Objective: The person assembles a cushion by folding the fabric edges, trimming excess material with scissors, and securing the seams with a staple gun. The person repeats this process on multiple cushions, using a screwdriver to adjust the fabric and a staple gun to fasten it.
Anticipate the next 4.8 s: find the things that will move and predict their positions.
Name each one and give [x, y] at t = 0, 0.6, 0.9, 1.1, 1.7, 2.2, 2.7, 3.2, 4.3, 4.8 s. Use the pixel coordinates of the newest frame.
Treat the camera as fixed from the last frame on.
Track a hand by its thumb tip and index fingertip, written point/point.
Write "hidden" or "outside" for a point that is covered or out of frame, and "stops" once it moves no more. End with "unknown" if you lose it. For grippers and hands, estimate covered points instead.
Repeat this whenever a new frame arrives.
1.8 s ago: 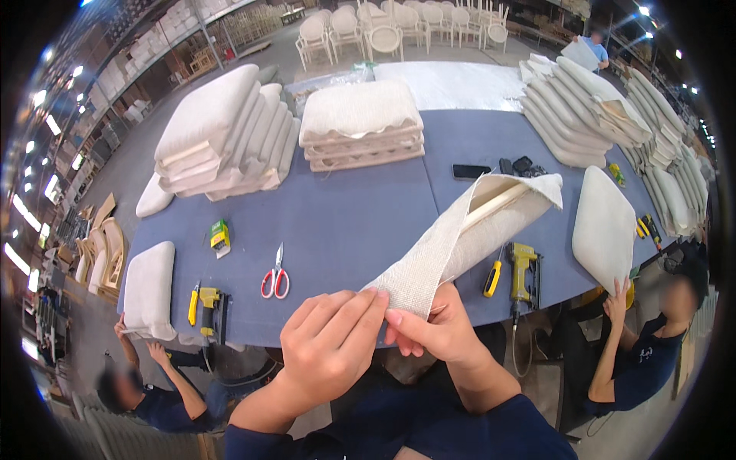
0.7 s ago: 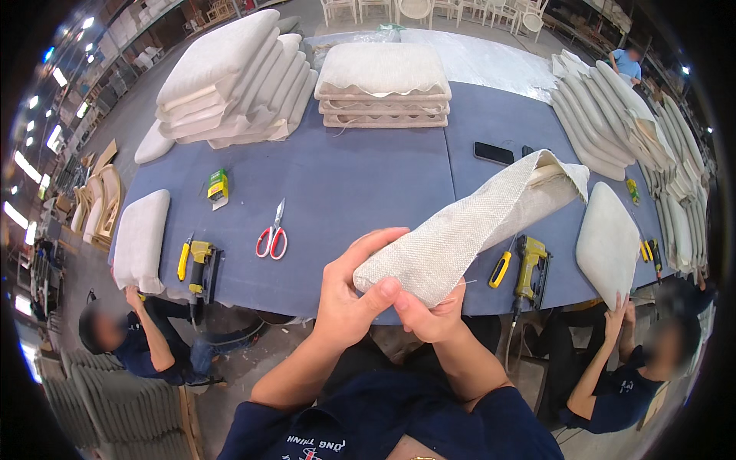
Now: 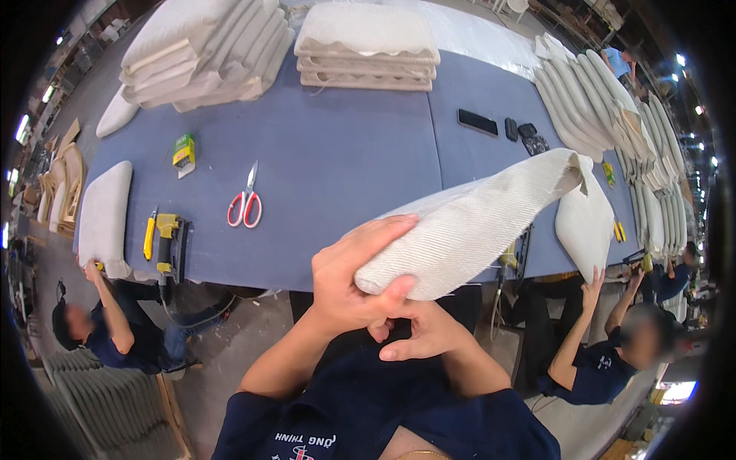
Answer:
beige fabric seat cushion: [471, 228] [467, 258] [460, 238] [456, 211] [435, 147] [454, 146] [461, 141] [465, 149] [477, 162] [482, 165]
yellow-handled screwdriver: [493, 227] [493, 227] [493, 227] [493, 227] [493, 227] [493, 227] [447, 266] [292, 295] [226, 165] [181, 57]
left hand: [414, 279]/[406, 222] [438, 326]/[437, 276] [424, 303]/[418, 243] [403, 265]/[395, 205] [276, 201]/[263, 172] [453, 278]/[454, 267] [428, 283]/[424, 274] [318, 328]/[312, 302] [239, 161]/[257, 150] [254, 89]/[262, 80]
right hand: [380, 360]/[374, 334] [436, 347]/[408, 346] [416, 314]/[394, 311] [397, 278]/[376, 277] [309, 191]/[313, 228] [319, 156]/[314, 211] [317, 157]/[320, 209] [348, 166]/[344, 228] [376, 206]/[374, 260] [372, 214]/[370, 263]

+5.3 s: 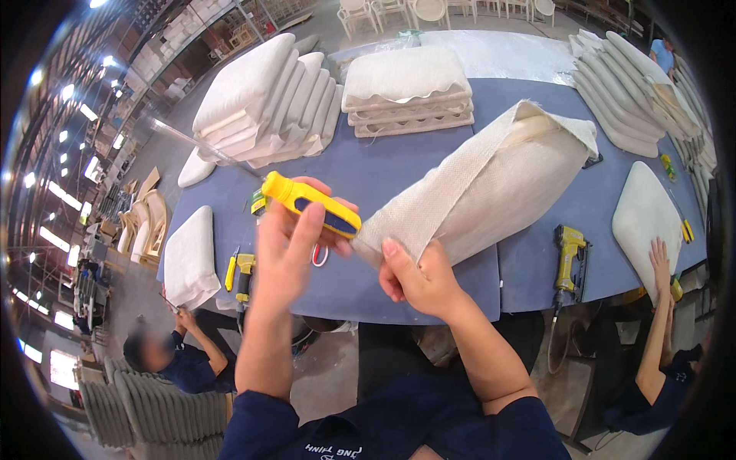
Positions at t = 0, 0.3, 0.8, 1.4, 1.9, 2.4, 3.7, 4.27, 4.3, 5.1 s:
beige fabric seat cushion: [483, 187] [483, 192] [488, 191] [488, 208] [490, 212] [479, 179] [469, 184] [443, 186] [445, 185] [459, 179]
yellow-handled screwdriver: [274, 186] [267, 234] [246, 181] [273, 217] [221, 204] [288, 213] [377, 253] stops
yellow pneumatic staple gun: [570, 260] [570, 260] [570, 260] [570, 260] [570, 260] [570, 260] [570, 260] [570, 260] [574, 259] [443, 269]
left hand: [263, 193]/[277, 181] [273, 236]/[291, 220] [266, 188]/[292, 181] [295, 225]/[313, 211] [278, 215]/[292, 189] [317, 225]/[315, 198] [401, 221]/[401, 196] [374, 198]/[381, 180] [375, 197]/[382, 179] [385, 212]/[386, 193]
right hand: [385, 243]/[393, 285] [392, 248]/[399, 293] [388, 245]/[395, 288] [400, 270]/[396, 294] [402, 269]/[401, 302] [378, 224]/[384, 269] [397, 236]/[398, 275] [539, 258]/[542, 241] [550, 263]/[557, 245] [420, 298]/[426, 273]

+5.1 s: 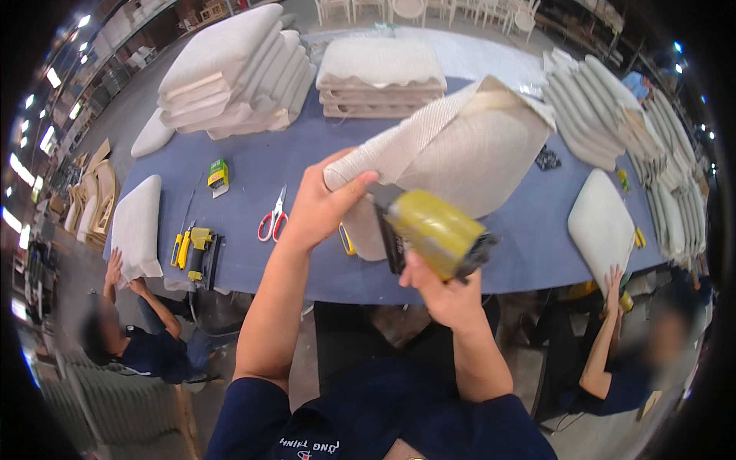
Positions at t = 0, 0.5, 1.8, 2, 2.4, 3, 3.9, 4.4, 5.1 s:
beige fabric seat cushion: [449, 155] [449, 166] [465, 178] [463, 171] [443, 171] [444, 180] [428, 277] [431, 270] [412, 275]
yellow-handled screwdriver: [344, 232] [344, 232] [344, 232] [344, 232] [344, 232] [344, 232] [344, 232] [341, 216] [281, 251]
yellow pneumatic staple gun: [431, 236] [412, 246] [444, 284] [443, 265] [513, 249] [530, 261] stops
left hand: [376, 178]/[375, 163] [388, 185]/[384, 163] [406, 228]/[403, 200] [391, 219]/[399, 185] [392, 198]/[380, 171] [397, 236]/[380, 194] [341, 281]/[347, 251] [351, 225]/[335, 214] [286, 260]/[287, 253]
right hand: [407, 263]/[412, 241] [376, 282]/[390, 232] [402, 311]/[412, 269] [405, 299]/[415, 263] [501, 260]/[505, 239] [518, 274]/[529, 254] [518, 290]/[518, 269] [527, 280]/[530, 262] [498, 310]/[491, 295]

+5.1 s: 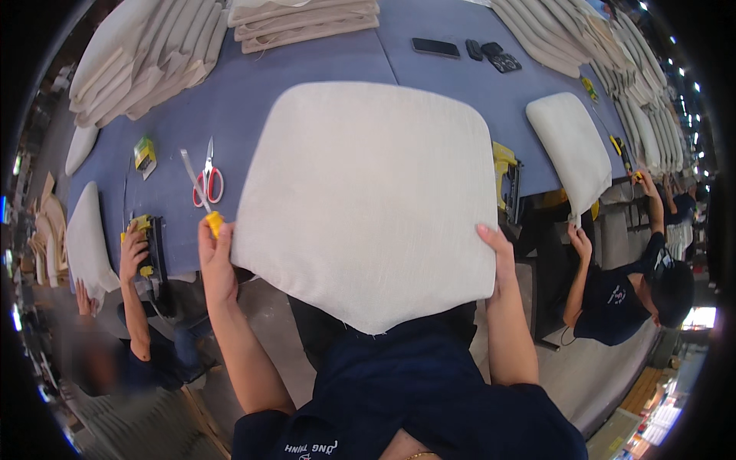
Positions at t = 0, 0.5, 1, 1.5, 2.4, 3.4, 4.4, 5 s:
beige fabric seat cushion: [370, 201] [354, 158] stops
yellow-handled screwdriver: [210, 214] [351, 243] [384, 212] [394, 190] [386, 214] [377, 219] [311, 215] [319, 194]
left hand: [221, 222]/[222, 214] [341, 268]/[325, 241] [362, 239]/[358, 218] [357, 224]/[362, 204] [360, 242]/[356, 226] [346, 239]/[361, 235] [304, 252]/[290, 231] [293, 235]/[303, 208]
right hand: [479, 227]/[467, 210] [447, 162]/[466, 135] [450, 136]/[449, 127] [446, 133]/[451, 117] [449, 134]/[452, 117] [451, 136]/[454, 118] [457, 134]/[456, 119] unknown

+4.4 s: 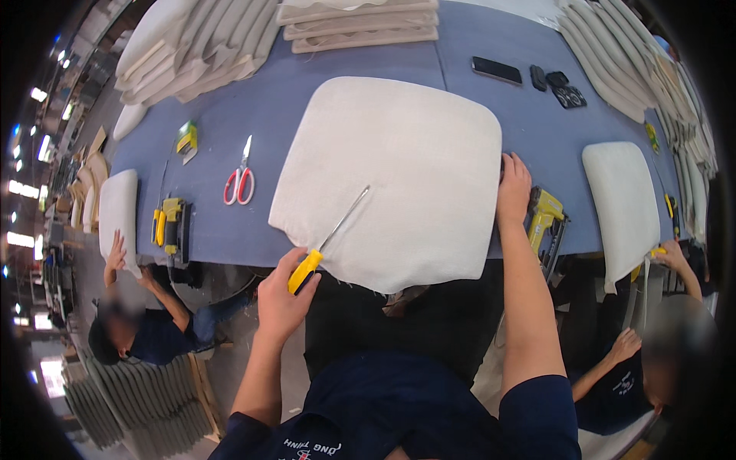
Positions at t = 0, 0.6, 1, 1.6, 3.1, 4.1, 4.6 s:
yellow-handled screwdriver: [322, 245] [321, 233] [328, 235] [325, 236] [339, 253] [260, 286] [322, 244]
left hand: [314, 275]/[303, 253] [302, 261]/[314, 237] [311, 265]/[324, 241] [309, 266]/[318, 243] [319, 271]/[342, 273] [277, 282]/[282, 284] [319, 270]/[308, 248]

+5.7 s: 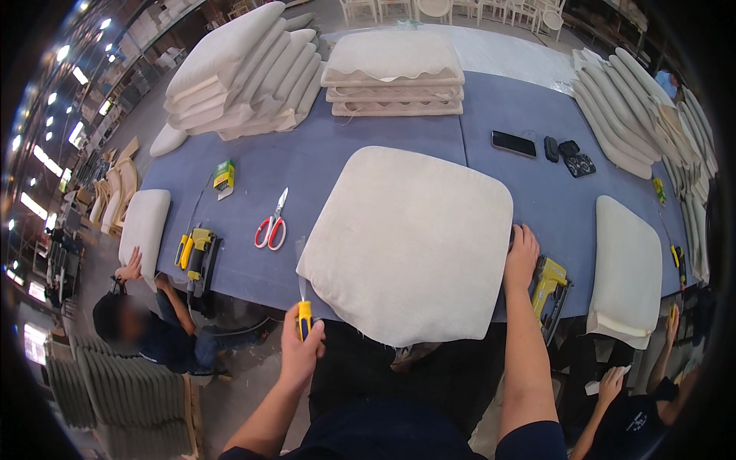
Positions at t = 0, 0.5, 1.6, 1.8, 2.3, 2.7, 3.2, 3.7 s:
yellow-handled screwdriver: [304, 299] [308, 272] [318, 280] [317, 283] [326, 286] [327, 285] [269, 324] [274, 269]
left hand: [319, 323]/[310, 308] [296, 296]/[296, 272] [312, 305]/[306, 283] [310, 309]/[305, 286] [323, 305]/[323, 299] [306, 301]/[324, 306] [298, 326]/[301, 330] [290, 295]/[281, 286]

